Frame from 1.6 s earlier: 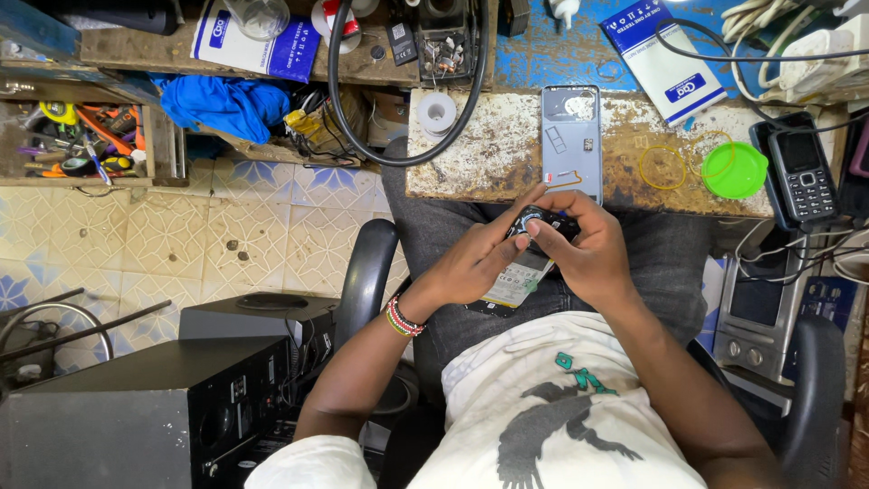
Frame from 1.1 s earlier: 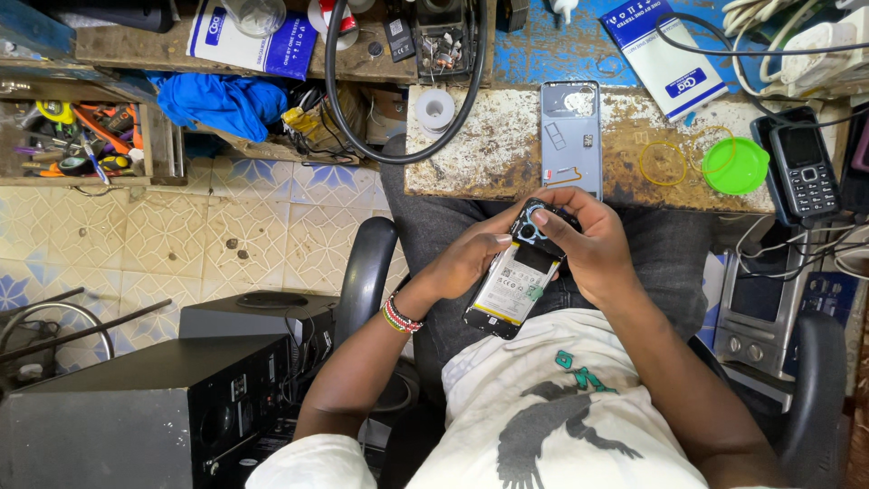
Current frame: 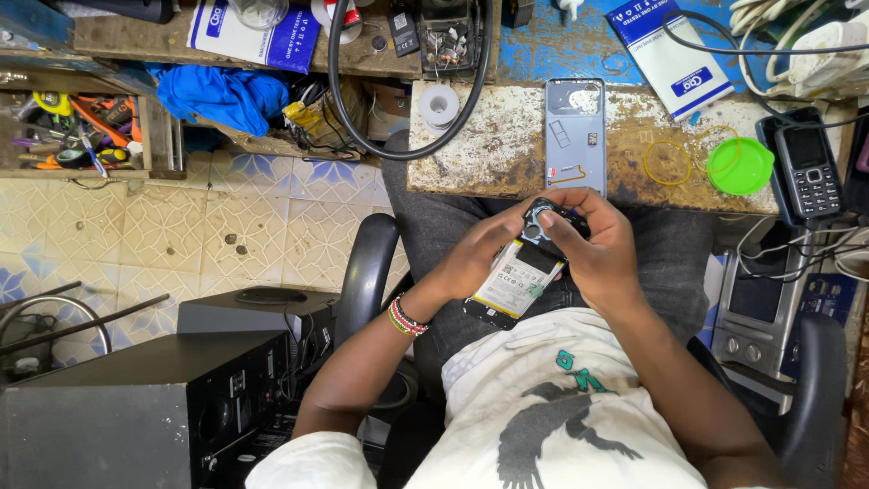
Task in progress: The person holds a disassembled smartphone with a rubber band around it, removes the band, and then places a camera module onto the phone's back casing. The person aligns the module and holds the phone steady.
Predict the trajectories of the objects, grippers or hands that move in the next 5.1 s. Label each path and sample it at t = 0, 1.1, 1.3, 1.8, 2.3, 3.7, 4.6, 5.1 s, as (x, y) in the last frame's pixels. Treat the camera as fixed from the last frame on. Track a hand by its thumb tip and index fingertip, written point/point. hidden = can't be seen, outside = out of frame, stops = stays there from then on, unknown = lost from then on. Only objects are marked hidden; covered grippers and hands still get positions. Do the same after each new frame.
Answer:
left hand: (526, 210)/(556, 181) (534, 287)/(549, 240) (529, 273)/(557, 267) (524, 234)/(562, 275) (526, 229)/(568, 223) stops
right hand: (550, 212)/(552, 204) (534, 251)/(554, 227) (533, 251)/(552, 228) (534, 250)/(551, 229) (535, 252)/(551, 228) (543, 239)/(548, 231) (544, 237)/(532, 232) (543, 235)/(531, 230)

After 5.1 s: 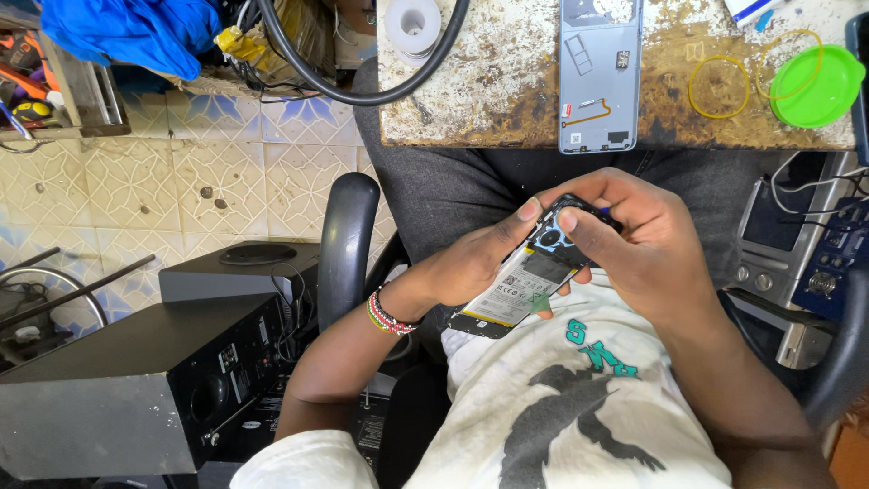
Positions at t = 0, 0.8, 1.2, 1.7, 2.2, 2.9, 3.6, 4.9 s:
disassembled smartphone with exposed battery: (530, 270) (549, 336) (550, 336) (546, 293) (542, 294) (547, 294) (537, 263) (537, 266)
left hand: (534, 204)/(588, 189) (601, 289)/(605, 342) (599, 319)/(604, 348) (564, 289)/(596, 311) (551, 293)/(594, 301) (556, 283)/(552, 306) (506, 211)/(594, 233) (509, 220)/(592, 244)
right hand: (558, 213)/(541, 204) (610, 298)/(609, 297) (608, 297)/(601, 294) (635, 262)/(595, 244) (594, 282)/(592, 244) (574, 256)/(587, 242) (615, 221)/(606, 194) (614, 238)/(610, 215)

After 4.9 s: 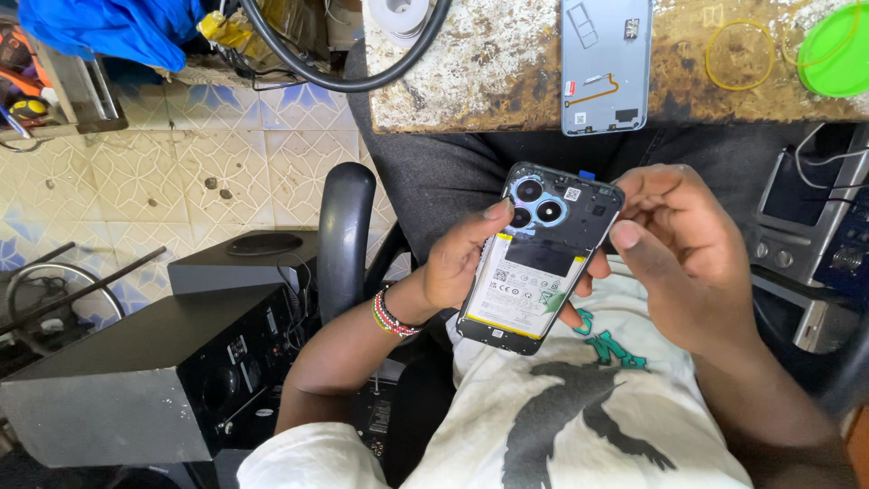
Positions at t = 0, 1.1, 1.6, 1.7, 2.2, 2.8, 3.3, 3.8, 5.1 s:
disassembled smartphone with exposed battery: (538, 258) (543, 250) (547, 252) (548, 249) (546, 252) (544, 247) (537, 254) (536, 292) (485, 160)
left hand: (508, 209)/(598, 231) (526, 216)/(558, 177) (534, 212)/(574, 165) (533, 211)/(576, 160) (534, 229)/(580, 177) (527, 206)/(568, 213) (527, 200)/(582, 159) (555, 220)/(594, 254) (539, 241)/(549, 146)
right hand: (619, 229)/(616, 203) (593, 228)/(613, 179) (572, 220)/(607, 164) (572, 216)/(607, 164) (573, 223)/(610, 170) (574, 222)/(606, 169) (566, 213)/(592, 168) (582, 229)/(566, 228) (546, 227)/(515, 221)

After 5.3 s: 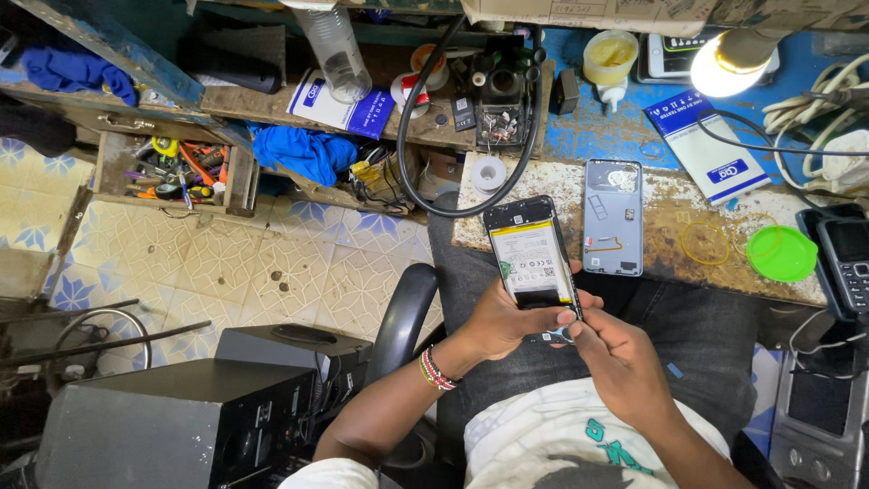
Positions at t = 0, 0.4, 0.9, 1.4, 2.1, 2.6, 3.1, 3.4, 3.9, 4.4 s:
disassembled smartphone with exposed battery: (535, 268) (530, 270) (528, 268) (542, 267) (571, 384) (537, 303) (534, 302) (535, 303) (535, 305) (565, 261)
left hand: (570, 320)/(579, 266) (569, 332)/(577, 268) (567, 336)/(578, 270) (565, 332)/(580, 260) (561, 319)/(610, 409) (509, 238)/(591, 272) (510, 238)/(587, 268) (511, 236)/(589, 268) (512, 239)/(590, 271) (527, 201)/(612, 224)
right hand: (572, 324)/(549, 320) (584, 340)/(561, 329) (596, 359)/(574, 350) (599, 326)/(581, 319) (620, 335)/(595, 347) (637, 211)/(640, 201) (629, 216)/(633, 207) (624, 222)/(630, 208) (622, 218)/(622, 211) (631, 208)/(632, 202)

